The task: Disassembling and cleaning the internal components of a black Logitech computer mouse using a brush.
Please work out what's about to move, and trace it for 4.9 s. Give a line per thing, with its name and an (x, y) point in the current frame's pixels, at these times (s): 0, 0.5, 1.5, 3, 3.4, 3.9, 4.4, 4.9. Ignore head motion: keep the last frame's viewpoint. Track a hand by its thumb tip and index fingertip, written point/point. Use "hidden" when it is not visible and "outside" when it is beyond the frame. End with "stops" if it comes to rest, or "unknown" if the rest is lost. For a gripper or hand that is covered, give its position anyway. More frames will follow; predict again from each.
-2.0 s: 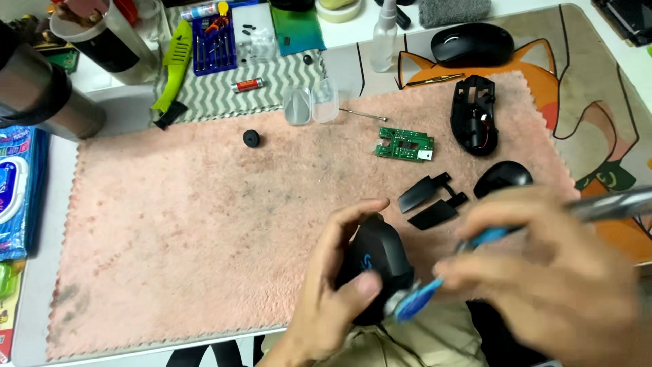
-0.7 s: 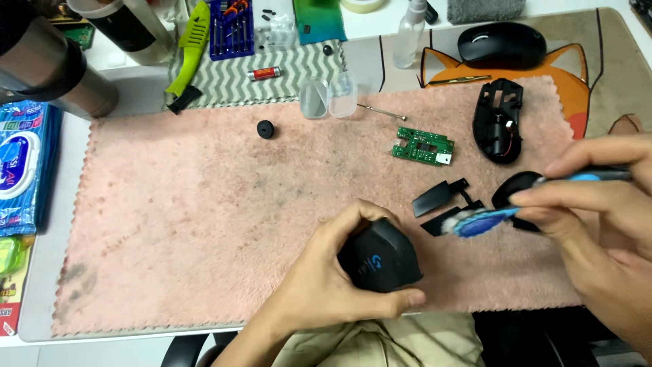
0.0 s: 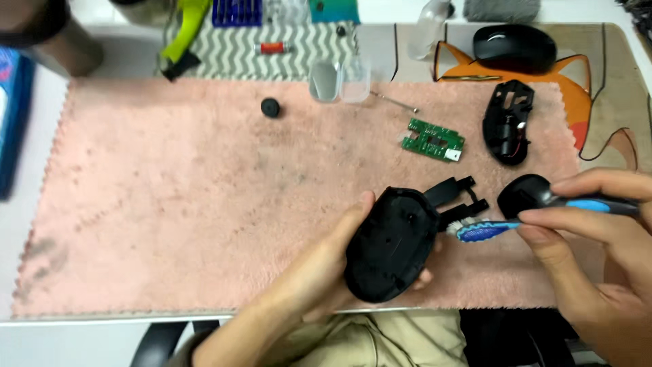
black mouse bottom shell: (391, 245) (393, 258) (388, 260) (407, 277) (405, 282) (405, 280) (399, 268) (393, 251)
blue and gray toothbrush: (565, 210) (490, 203) (493, 201) (528, 209) (521, 236) (493, 261) (515, 265) (524, 256)
left hand: (370, 198)/(435, 216) (381, 212)/(410, 248) (377, 218)/(420, 234) (405, 260)/(434, 232) (404, 262)/(429, 232) (407, 258)/(431, 262) (391, 241)/(424, 238) (375, 233)/(405, 206)
right hand: (523, 219)/(529, 209) (456, 232)/(444, 222) (460, 236)/(472, 238) (449, 249)/(488, 275) (457, 260)/(459, 244) (465, 285)/(447, 276) (453, 289)/(444, 280) (469, 274)/(454, 264)

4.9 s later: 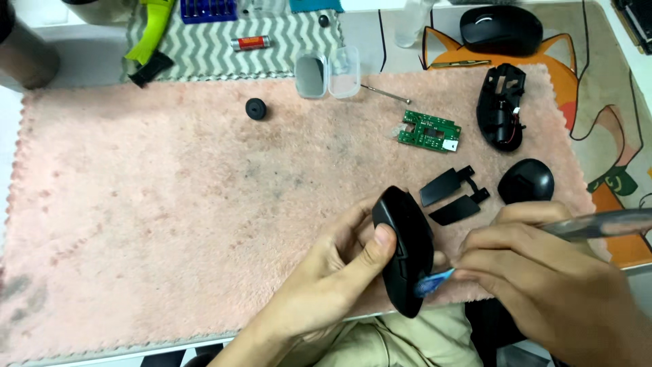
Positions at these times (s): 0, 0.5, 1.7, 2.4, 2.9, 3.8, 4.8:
black mouse bottom shell: (404, 250) (412, 255) (408, 301) (390, 293) (386, 285) (392, 289) (395, 288)
blue and gray toothbrush: (535, 241) (554, 223) (563, 223) (522, 219) (522, 234) (533, 208) (496, 222)
left hand: (387, 234)/(410, 200) (392, 244)/(419, 204) (412, 243)/(432, 308) (401, 251)/(427, 291) (393, 242)/(429, 291) (392, 246)/(422, 305) (402, 250)/(427, 280)
right hand: (479, 264)/(463, 254) (493, 241)/(484, 235) (512, 242)/(497, 241) (511, 216)/(474, 235) (465, 239)/(473, 245) (534, 208)/(501, 208) (450, 235)/(449, 241)

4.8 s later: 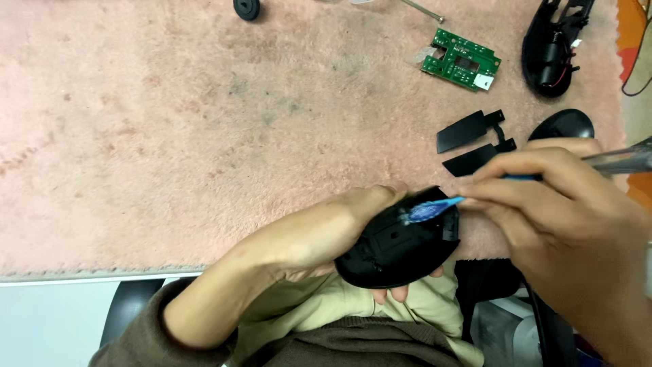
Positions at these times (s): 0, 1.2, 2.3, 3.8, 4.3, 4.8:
black mouse bottom shell: (399, 241) (399, 243) (347, 205) (342, 213) stops
blue and gray toothbrush: (535, 177) (533, 183) (551, 182) (465, 165) (467, 165) (443, 169)
left hand: (414, 199)/(436, 236) (411, 204)/(434, 257) (350, 251)/(327, 177) (347, 252)/(315, 187) stops
right hand: (472, 188)/(471, 195) (519, 194)/(467, 191) (533, 195)/(522, 177) (451, 185)/(405, 187) (447, 176)/(407, 178) (415, 201)/(384, 195)

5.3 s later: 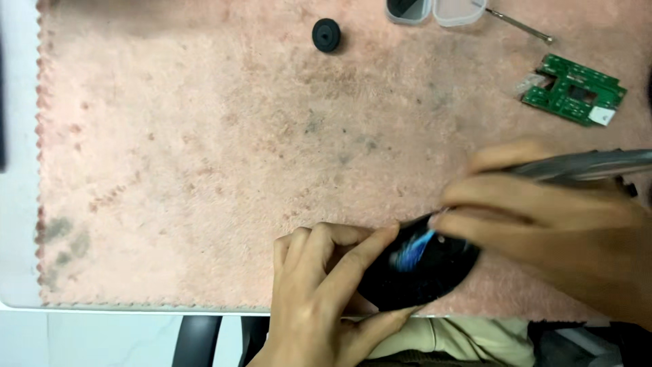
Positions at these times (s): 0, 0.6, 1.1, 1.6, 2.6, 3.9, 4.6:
black mouse bottom shell: (420, 263) (412, 262) (415, 260) (413, 259) (418, 260) (425, 258) (433, 276)
blue and gray toothbrush: (514, 183) (515, 219) (532, 198) (539, 222) (523, 194) (591, 163) (605, 244)
left hand: (416, 307)/(394, 225) (413, 307)/(392, 225) (424, 305)/(388, 230) (419, 304)/(385, 239) (433, 304)/(391, 233) (434, 302)/(394, 226) (412, 313)/(400, 269)
right hand: (474, 209)/(447, 221) (476, 242)/(437, 231) (503, 219)/(459, 207) (512, 249)/(468, 234) (508, 217)/(462, 225) (529, 175)/(516, 182) (575, 248)/(522, 235)

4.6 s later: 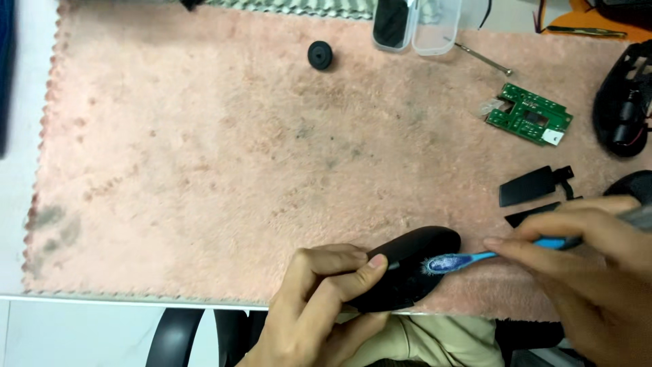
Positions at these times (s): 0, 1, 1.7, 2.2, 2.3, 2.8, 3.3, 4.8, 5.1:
black mouse bottom shell: (405, 268) (399, 277) (425, 332) outside outside (375, 267) (343, 186) (409, 178) (416, 192)
blue and gray toothbrush: (550, 243) (517, 260) (590, 263) (549, 253) (544, 249) outside outside outside outside
small clear spray bottle: hidden hidden outside outside outside outside outside (609, 186) outside
left hand: (387, 303)/(376, 261) (381, 310)/(372, 263) outside/(398, 275) outside/(419, 311) outside/(421, 310) (355, 317)/(342, 194) (316, 167)/(371, 156) (334, 124)/(429, 119) (383, 147)/(461, 139)
right hand: (527, 248)/(484, 236) (496, 289)/(432, 270) (564, 285)/(523, 272) (496, 290)/(476, 296) (503, 276)/(479, 291) outside outside (631, 206)/outside outside

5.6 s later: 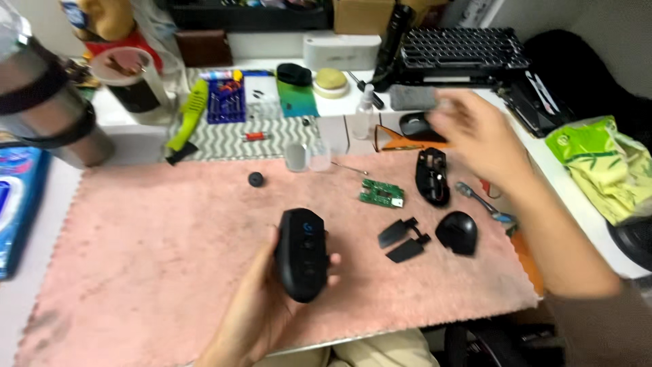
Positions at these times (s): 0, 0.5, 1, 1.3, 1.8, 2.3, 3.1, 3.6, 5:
black mouse bottom shell: (303, 254) (376, 251) (381, 263) (375, 272) (375, 277) (370, 278) (365, 281) (370, 293) (362, 283)
blue and gray toothbrush: (499, 215) (520, 222) (521, 254) (491, 257) (470, 287) (467, 267) (468, 273) (478, 253) (445, 259)
left hand: (274, 231)/(321, 229) (353, 231)/(395, 214) (353, 243)/(384, 218) (346, 249)/(378, 226) (328, 249)/(377, 230) (318, 253)/(369, 229) (289, 305)/(375, 242) (301, 324)/(391, 252) (287, 269)/(360, 225)
right hand: (433, 120)/(432, 99) (489, 209)/(494, 201) (477, 252)/(485, 246) (442, 254)/(434, 245) (435, 302)/(412, 292) (437, 275)/(411, 269) (418, 287)/(399, 279) (426, 264)/(404, 259) (399, 275)/(376, 267)

